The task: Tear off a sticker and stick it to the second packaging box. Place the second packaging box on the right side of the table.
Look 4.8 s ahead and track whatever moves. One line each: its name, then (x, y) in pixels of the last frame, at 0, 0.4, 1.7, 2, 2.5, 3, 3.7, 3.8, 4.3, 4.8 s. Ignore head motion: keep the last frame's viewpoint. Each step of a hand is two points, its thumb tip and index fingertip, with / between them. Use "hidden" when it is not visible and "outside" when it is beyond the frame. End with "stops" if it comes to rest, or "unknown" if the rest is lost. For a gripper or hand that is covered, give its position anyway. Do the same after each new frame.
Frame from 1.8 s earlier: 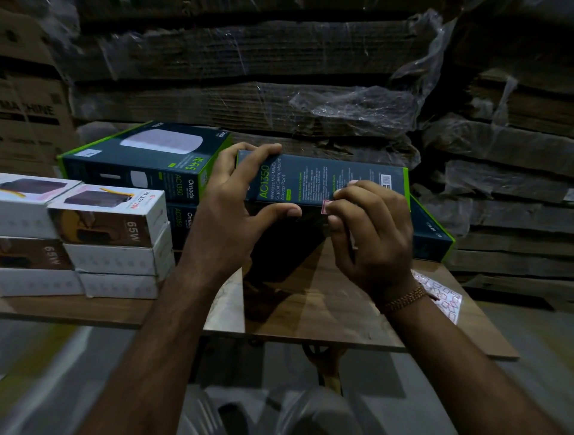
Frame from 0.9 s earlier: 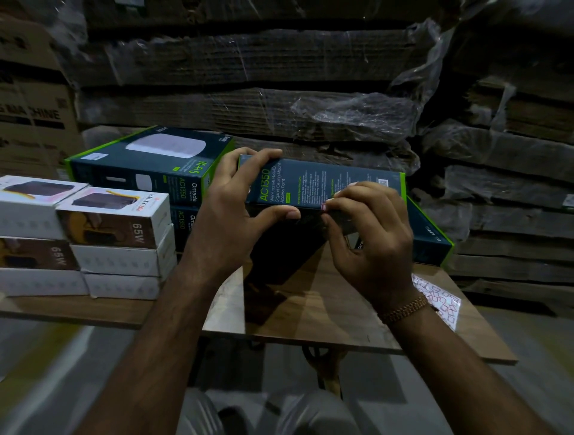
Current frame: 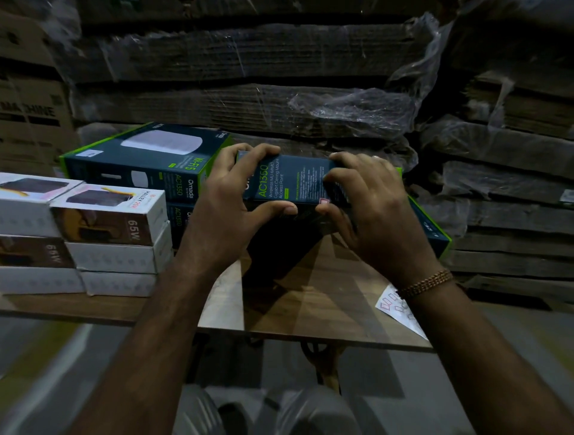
dark green Omada box: (314, 188) (315, 194) (312, 206) (312, 203) (314, 202) (297, 233) (297, 225) (303, 211) (384, 184) (406, 200)
small red-bordered sticker: (324, 203) (324, 210) (322, 223) (319, 220) (323, 216) (297, 260) (299, 269) (305, 258) hidden hidden
left hand: (293, 205)/(272, 149) (294, 213)/(274, 157) (291, 227)/(272, 169) (289, 224)/(272, 166) (290, 222)/(272, 164) (269, 262)/(253, 212) (241, 221)/(250, 222) (247, 209)/(255, 207) (342, 182)/(340, 188) (378, 196)/(371, 192)
right hand: (324, 198)/(335, 178) (329, 211)/(334, 180) (321, 222)/(335, 185) (327, 223)/(328, 219) (327, 217)/(336, 195) (321, 257)/(351, 218) (334, 237)/(345, 219) (336, 240)/(351, 211) (406, 223)/(434, 179) (420, 243)/(468, 206)

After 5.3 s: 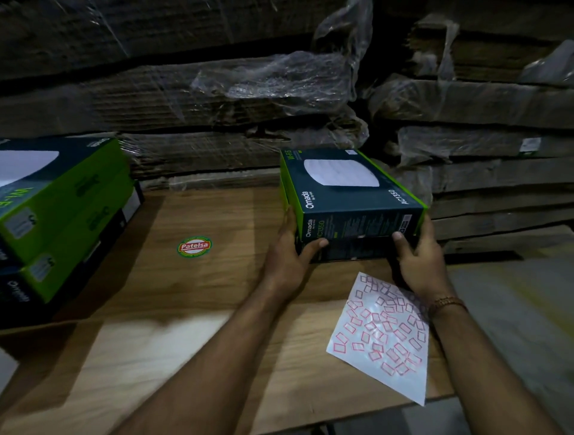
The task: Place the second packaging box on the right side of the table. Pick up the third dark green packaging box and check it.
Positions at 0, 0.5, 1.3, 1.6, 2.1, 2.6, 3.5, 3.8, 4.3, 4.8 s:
dark green Omada box: (36, 190) (36, 190) (36, 190) (36, 190) (36, 190) (36, 190) (68, 189) (70, 189) (110, 175) (204, 173)
left hand: (326, 237)/(301, 204) (325, 231)/(293, 202) (314, 231)/(294, 207) (322, 238)/(296, 208) (306, 255)/(272, 225) (165, 263)/(164, 253) outside outside outside outside
right hand: (395, 233)/(411, 208) (396, 231)/(405, 212) (396, 232)/(403, 217) (395, 235)/(413, 214) (408, 228)/(428, 211) (296, 239)/(316, 211) outside/(58, 207) outside/(11, 223) (30, 159)/(39, 161) (170, 120)/(199, 125)

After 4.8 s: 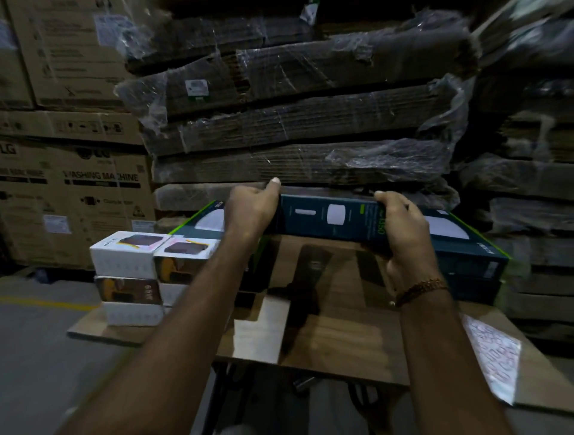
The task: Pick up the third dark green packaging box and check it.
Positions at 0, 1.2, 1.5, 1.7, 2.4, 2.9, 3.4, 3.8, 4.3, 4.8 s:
dark green Omada box: (323, 216) (337, 256) (334, 268) (309, 278) (341, 284) (366, 311) (370, 296) (325, 291) (369, 302) (354, 288)
left hand: (277, 177)/(272, 207) (266, 238)/(275, 255) (274, 249)/(265, 261) (267, 271)/(240, 279) (272, 305)/(282, 309) (287, 301)/(296, 312) (291, 311)/(283, 315) (334, 294)/(302, 311) (341, 298)/(322, 304) (274, 282)/(304, 283)
right hand: (378, 190)/(380, 192) (437, 253)/(409, 275) (453, 265)/(400, 270) (407, 275)/(370, 266) (401, 290)/(425, 270) (410, 306)/(511, 326) (439, 291)/(515, 318) (403, 309)/(450, 309) (484, 298)/(490, 292) (435, 308)/(456, 318)

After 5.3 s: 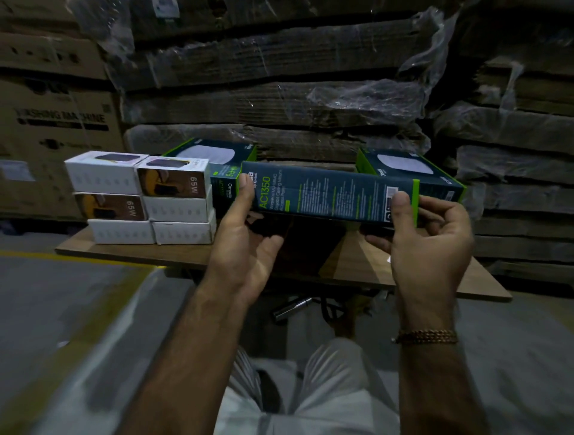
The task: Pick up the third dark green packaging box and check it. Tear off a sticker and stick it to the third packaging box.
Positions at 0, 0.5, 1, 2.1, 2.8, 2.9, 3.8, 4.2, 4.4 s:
dark green Omada box: (327, 196) (334, 182) (332, 176) (315, 204) (321, 208) stops
white sheet of red-bordered stickers: (479, 240) (479, 240) (479, 240) (479, 240) (479, 240) (479, 240) (422, 259) stops
left hand: (252, 181)/(276, 179) (263, 174)/(278, 177) (293, 172)/(243, 174) (280, 221)/(286, 183) (293, 239)/(296, 198) (297, 239)/(297, 198) (286, 236)/(295, 198) (294, 236)/(296, 198) (296, 240)/(297, 199)
right hand: (401, 190)/(415, 202) (396, 195)/(424, 189) (394, 193)/(423, 185) (402, 267)/(398, 255) (436, 263)/(428, 255) (419, 260)/(412, 253) (404, 257)/(398, 256) stops

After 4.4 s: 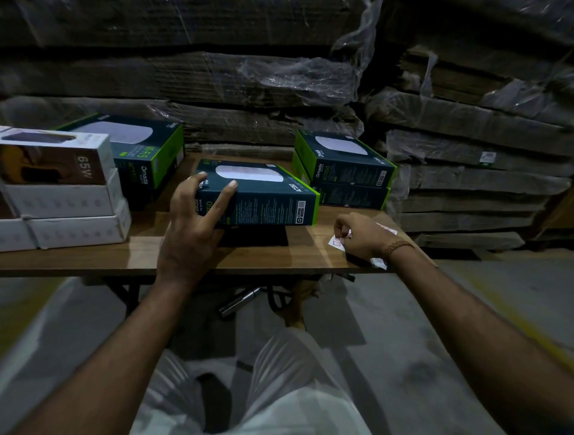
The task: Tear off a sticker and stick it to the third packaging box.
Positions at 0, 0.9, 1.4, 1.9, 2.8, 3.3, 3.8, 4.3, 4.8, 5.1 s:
left hand: (230, 230)/(226, 182) (228, 223)/(225, 181) (224, 222)/(225, 180) (225, 223)/(225, 180) (225, 223)/(223, 181) (215, 224)/(223, 181) (222, 226)/(224, 181) (226, 226)/(224, 182) (223, 220)/(224, 180) (219, 225)/(223, 181)
right hand: (345, 239)/(340, 237) (339, 236)/(338, 238) (342, 234)/(339, 238) (344, 232)/(346, 237) (341, 241)/(337, 239) (340, 237)/(338, 238) (342, 234)/(340, 238) (340, 240)/(341, 243) (332, 234)/(334, 237) (331, 230)/(333, 234)

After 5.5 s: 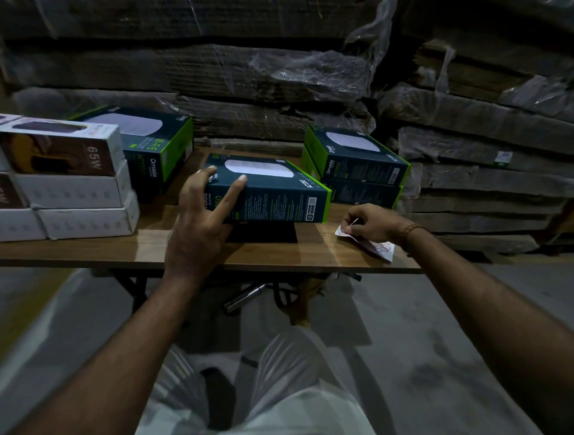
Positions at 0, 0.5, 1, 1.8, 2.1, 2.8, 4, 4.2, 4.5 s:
dark green Omada box: (264, 187) (263, 187) (264, 187) (264, 186) (265, 186) (274, 164) (274, 139) stops
white sheet of red-bordered stickers: (369, 241) (364, 244) (364, 245) (363, 243) (373, 219) stops
small red-bordered sticker: hidden hidden hidden (346, 231) (346, 223) (319, 193) (281, 161) stops
left hand: (231, 221)/(232, 174) (234, 215)/(234, 174) (229, 216)/(234, 174) (236, 219)/(235, 176) (233, 219)/(235, 176) (237, 183)/(239, 129) (242, 165)/(239, 97) stops
right hand: (344, 228)/(343, 230) (343, 234)/(341, 233) (342, 234)/(342, 234) (346, 233)/(346, 233) (348, 225)/(349, 223) (320, 195)/(329, 171) (286, 157)/(287, 157) stops

